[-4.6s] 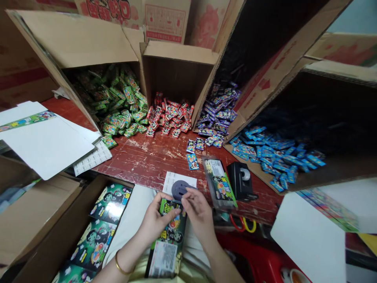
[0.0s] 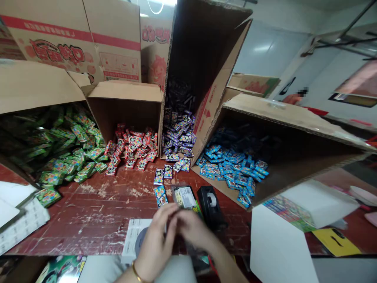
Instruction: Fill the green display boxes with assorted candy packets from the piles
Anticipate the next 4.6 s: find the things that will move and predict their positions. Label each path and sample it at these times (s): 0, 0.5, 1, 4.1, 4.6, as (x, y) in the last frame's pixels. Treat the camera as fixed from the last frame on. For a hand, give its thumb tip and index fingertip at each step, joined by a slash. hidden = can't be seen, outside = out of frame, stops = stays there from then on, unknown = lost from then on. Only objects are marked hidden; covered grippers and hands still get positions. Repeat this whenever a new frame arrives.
green display box: (187, 201) (194, 213) (190, 226) (113, 261) (123, 272)
clear bag of flat green boxes: (189, 206) (194, 217) (190, 237) (189, 221) (178, 228)
left hand: (184, 237)/(190, 222) (196, 256)/(196, 235) (185, 236)/(184, 217) (102, 237)/(103, 237) (115, 237)/(118, 231)
right hand: (178, 199)/(176, 195) (184, 196)/(188, 190) (189, 224)/(190, 229) (173, 192)/(178, 186) (171, 200)/(175, 195)

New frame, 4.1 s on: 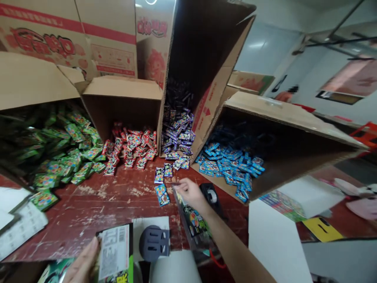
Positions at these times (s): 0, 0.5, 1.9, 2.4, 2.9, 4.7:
green display box: (115, 261) (126, 271) outside (132, 272) (131, 260) hidden
clear bag of flat green boxes: (193, 220) (183, 200) stops
blue candy packet: (162, 195) (167, 195) (135, 238) hidden hidden hidden
left hand: (103, 238)/(104, 238) (116, 238)/(119, 231) (128, 251)/(137, 241) unknown
right hand: (172, 189)/(177, 184) (171, 198)/(175, 192) (134, 243)/(136, 231) (157, 175)/(161, 170) (152, 178)/(154, 175) (144, 175)/(137, 177)

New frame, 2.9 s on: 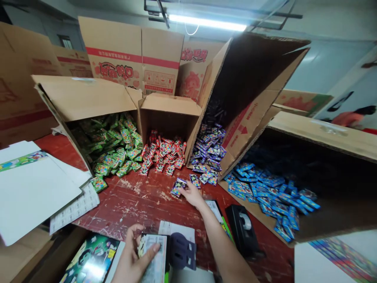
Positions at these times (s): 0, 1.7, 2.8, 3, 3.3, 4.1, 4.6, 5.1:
green display box: (151, 263) hidden (135, 266) (131, 264) (127, 262) (133, 279) outside outside
green candy packet: hidden hidden hidden hidden (131, 171) (143, 192) (143, 237) (139, 246)
right hand: (175, 186)/(177, 184) (169, 182)/(162, 182) (131, 184)/(123, 180) (126, 169)/(120, 164) (138, 174)/(129, 167) (142, 190)/(141, 182) (138, 239)/(137, 229) (150, 258)/(148, 243)

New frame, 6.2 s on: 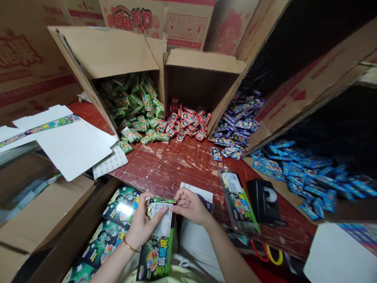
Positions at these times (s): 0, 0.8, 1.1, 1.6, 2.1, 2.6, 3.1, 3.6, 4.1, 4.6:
green display box: (157, 240) (156, 243) (156, 242) (158, 246) (169, 240) (167, 238) (165, 241) (183, 188) (167, 231) (167, 233)
left hand: (163, 207)/(154, 197) (155, 205)/(154, 201) (156, 200)/(157, 201) (164, 203)/(162, 204) (184, 202)/(181, 204) (183, 205)/(177, 202) (182, 213)/(170, 200) (142, 212)/(162, 207) (166, 205)/(149, 181) (171, 203)/(158, 184)
right hand: (171, 210)/(176, 201) (166, 203)/(166, 201) (166, 200)/(166, 199) (182, 194)/(180, 193) (191, 183)/(192, 185) (190, 187)/(192, 176) (176, 204)/(178, 189) (204, 177)/(208, 166) (188, 218)/(205, 192) (180, 199)/(194, 179)

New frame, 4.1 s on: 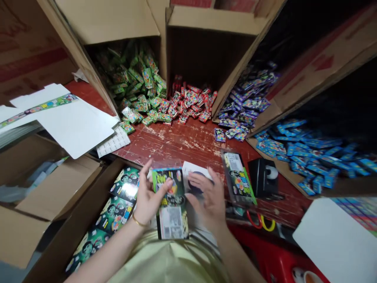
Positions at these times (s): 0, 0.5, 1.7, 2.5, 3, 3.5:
green display box: (170, 203) (170, 204) (176, 226) (180, 226) (184, 226) (185, 226)
left hand: (169, 181)/(152, 161) (174, 179)/(161, 163) (178, 196)/(175, 187) (184, 190)/(183, 187) (188, 187)/(189, 194) (197, 199)/(191, 192)
right hand: (190, 192)/(207, 170) (182, 176)/(196, 158) (187, 192)/(202, 175) (193, 191)/(201, 176) (201, 192)/(207, 179) (208, 193)/(211, 188)

